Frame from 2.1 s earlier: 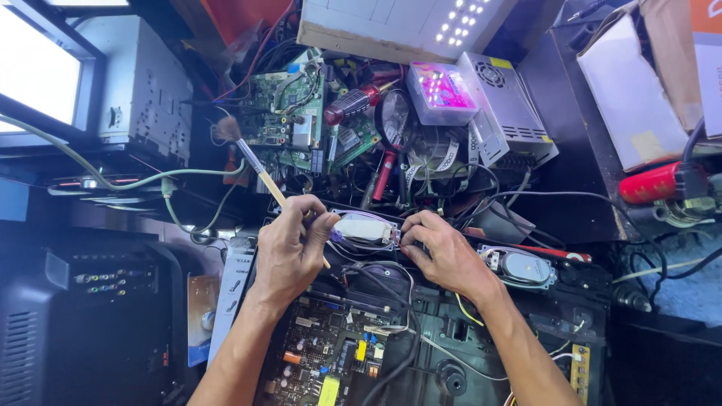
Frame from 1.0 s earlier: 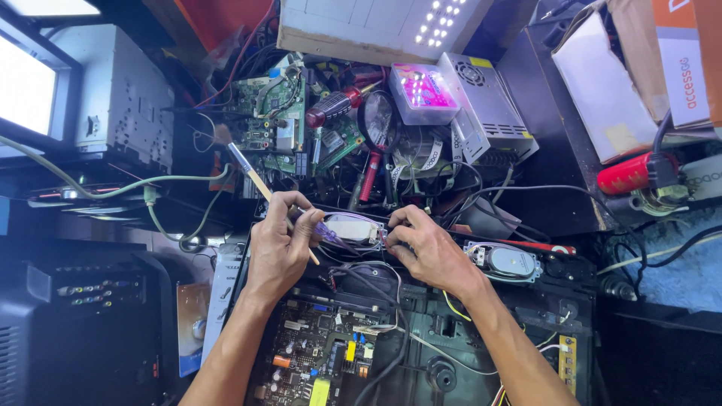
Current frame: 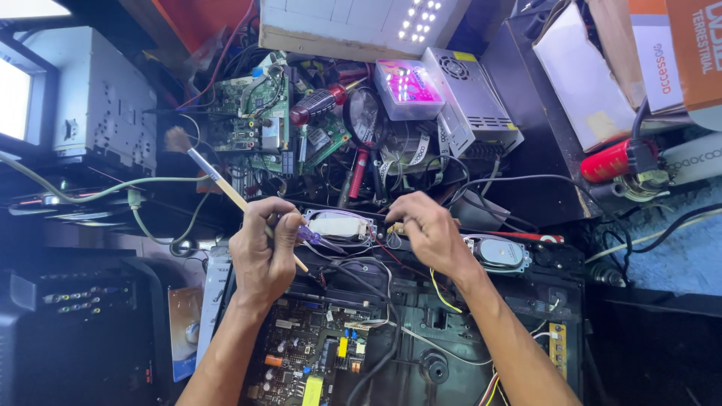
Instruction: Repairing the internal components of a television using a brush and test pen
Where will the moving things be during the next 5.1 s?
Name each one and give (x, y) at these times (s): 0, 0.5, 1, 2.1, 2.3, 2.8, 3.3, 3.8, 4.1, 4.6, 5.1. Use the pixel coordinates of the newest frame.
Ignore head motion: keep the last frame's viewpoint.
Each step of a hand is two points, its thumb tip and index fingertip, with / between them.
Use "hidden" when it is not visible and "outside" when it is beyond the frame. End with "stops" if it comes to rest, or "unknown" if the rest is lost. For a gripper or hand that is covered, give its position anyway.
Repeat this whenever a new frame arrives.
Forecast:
wooden-handled paintbrush: (232, 194) (217, 198) (229, 198) (228, 201) (229, 200) (235, 200) (289, 197) (276, 198) (298, 195) (313, 195) (314, 195)
purple test pen screwdriver: (315, 238) (309, 232) (315, 236) (319, 238) (320, 238) (329, 237) (364, 233) (356, 229) hidden hidden hidden
left hand: (292, 213)/(290, 210) (289, 214)/(284, 205) (298, 216)/(293, 207) (302, 217)/(296, 207) (303, 219)/(296, 208) (322, 226)/(317, 214) (359, 230)/(360, 220) (362, 239)/(350, 233) (361, 241)/(345, 226) (365, 245)/(354, 230) (363, 243)/(353, 228)
right hand: (404, 225)/(388, 228) (403, 225)/(391, 217) (389, 244)/(382, 242) (386, 250)/(390, 251) (382, 247)/(388, 246) (382, 241)/(384, 243) (383, 239)/(381, 238) (385, 239)/(382, 237) (392, 239)/(380, 233) (397, 241)/(380, 232) (405, 220)/(394, 211)

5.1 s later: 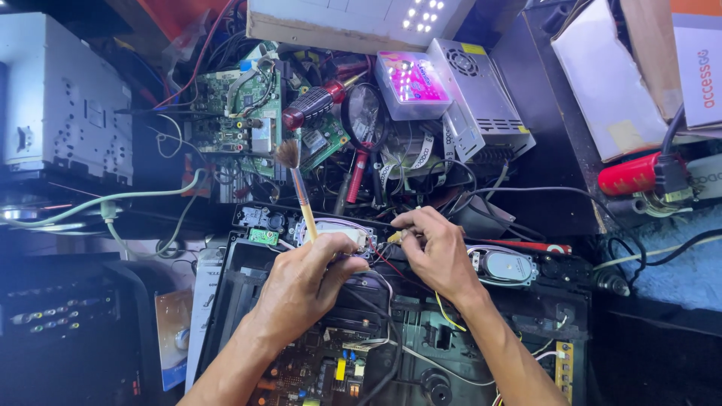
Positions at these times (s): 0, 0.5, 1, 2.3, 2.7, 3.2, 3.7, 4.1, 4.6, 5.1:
wooden-handled paintbrush: (307, 214) (305, 217) (303, 217) (270, 246) (318, 209) (324, 208) (325, 209) (331, 204) (312, 200) (301, 198)
purple test pen screwdriver: hidden hidden hidden (343, 269) (372, 254) (377, 245) (377, 245) (373, 243) (365, 244) (366, 239)
left hand: (361, 268)/(351, 252) (360, 265)/(348, 251) (359, 264)/(346, 252) (357, 273)/(350, 255) (381, 256)/(380, 237) (386, 249)/(385, 229) (385, 249)/(383, 231) (378, 249)/(388, 230) (385, 250)/(383, 218) (382, 243)/(375, 212)
right hand: (407, 237)/(395, 226) (400, 250)/(386, 246) (396, 255)/(388, 251) (389, 257)/(387, 256) (379, 253)/(383, 248) (378, 252)/(388, 251) (380, 255)/(389, 252) (381, 253)/(389, 252) (384, 251)/(387, 245) (378, 244)/(384, 245)

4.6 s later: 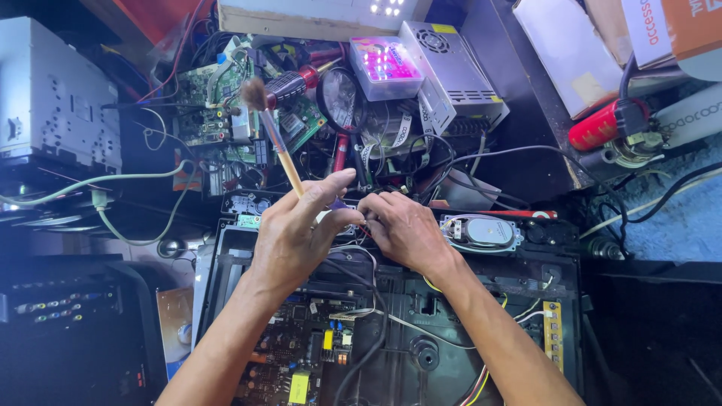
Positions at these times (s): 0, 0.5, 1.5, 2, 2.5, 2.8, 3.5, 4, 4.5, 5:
wooden-handled paintbrush: (288, 166) (278, 166) (265, 173) (281, 170) (300, 161) (279, 171) (297, 153) (286, 169) (290, 167) (267, 170)
purple test pen screwdriver: (341, 205) (343, 202) (331, 199) (338, 200) (339, 195) (340, 201) (341, 201) (344, 200) (345, 205) (327, 195)
left hand: (361, 211)/(355, 179) (358, 206)/(349, 175) (359, 203)/(336, 185) (350, 201)/(343, 172) (352, 201)/(355, 163) (364, 202)/(349, 167) (354, 208)/(353, 193) (355, 197)/(349, 163) (351, 191)/(350, 164) (343, 197)/(339, 167)

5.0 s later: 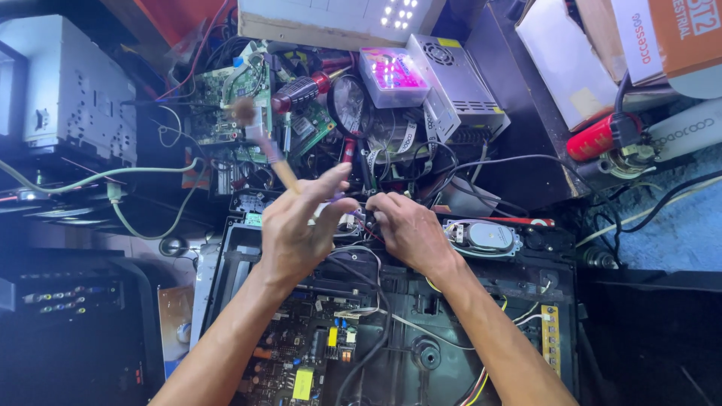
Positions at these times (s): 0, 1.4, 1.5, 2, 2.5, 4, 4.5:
wooden-handled paintbrush: (282, 173) (220, 188) (210, 187) (216, 182) (226, 183) (268, 197) (286, 190)
purple test pen screwdriver: (338, 197) (324, 204) (325, 203) (332, 202) (333, 206) (371, 201) (371, 206)
left hand: (353, 199)/(351, 171) (317, 187)/(311, 162) (313, 190)/(308, 165) (317, 189)/(311, 168) (323, 190)/(318, 169) (353, 202)/(344, 184) (355, 204)/(348, 186)
right hand: (376, 218)/(370, 213) (388, 221)/(389, 220) (388, 216)/(393, 218) (386, 222)/(387, 219) (393, 225)/(391, 227) (390, 233)/(381, 213) (389, 217)/(387, 211)

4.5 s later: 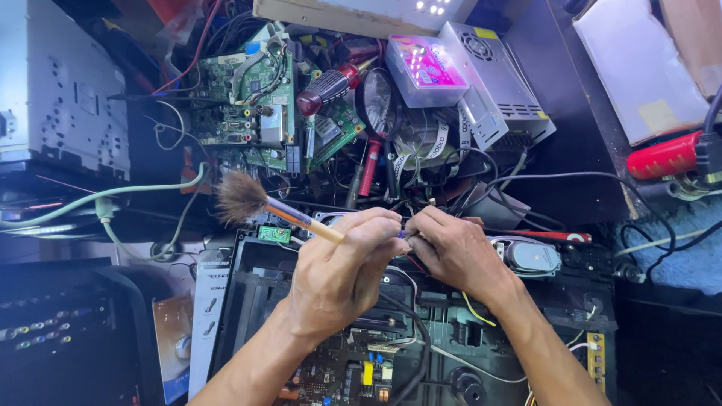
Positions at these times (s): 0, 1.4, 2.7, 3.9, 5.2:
wooden-handled paintbrush: (310, 226) (301, 230) (303, 238) (400, 210) outside
purple test pen screwdriver: (402, 235) (387, 241) (390, 251) (449, 397) (449, 397)
left hand: (395, 243)/(393, 226) (402, 247)/(390, 224) (397, 257)/(407, 232) (393, 253)/(417, 239) (385, 272)/(375, 274)
right hand: (415, 241)/(413, 234) (414, 240)/(416, 233) (409, 237)/(410, 235) (429, 268)/(426, 240) (427, 264)/(421, 261)

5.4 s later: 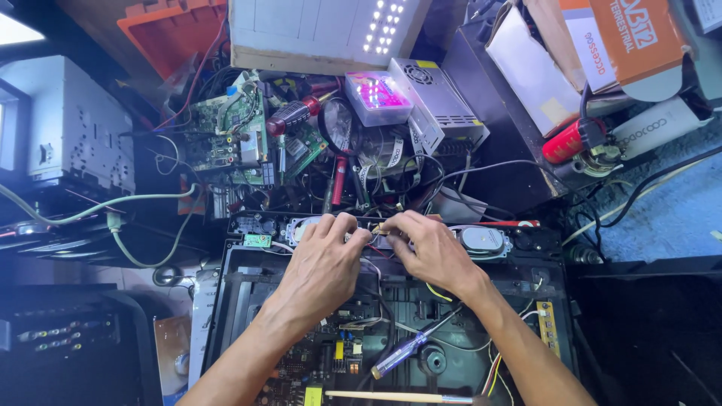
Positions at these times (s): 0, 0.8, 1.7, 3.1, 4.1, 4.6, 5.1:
left hand: (355, 249)/(360, 244) (364, 254)/(354, 253) (368, 255)/(354, 247) (354, 254)/(347, 251) (346, 256)/(350, 251) stops
right hand: (395, 238)/(386, 236) (404, 237)/(394, 233) (416, 226)/(406, 226) (442, 214)/(426, 214) (378, 251)/(377, 255) (384, 250)/(375, 249) (386, 245)/(373, 241)

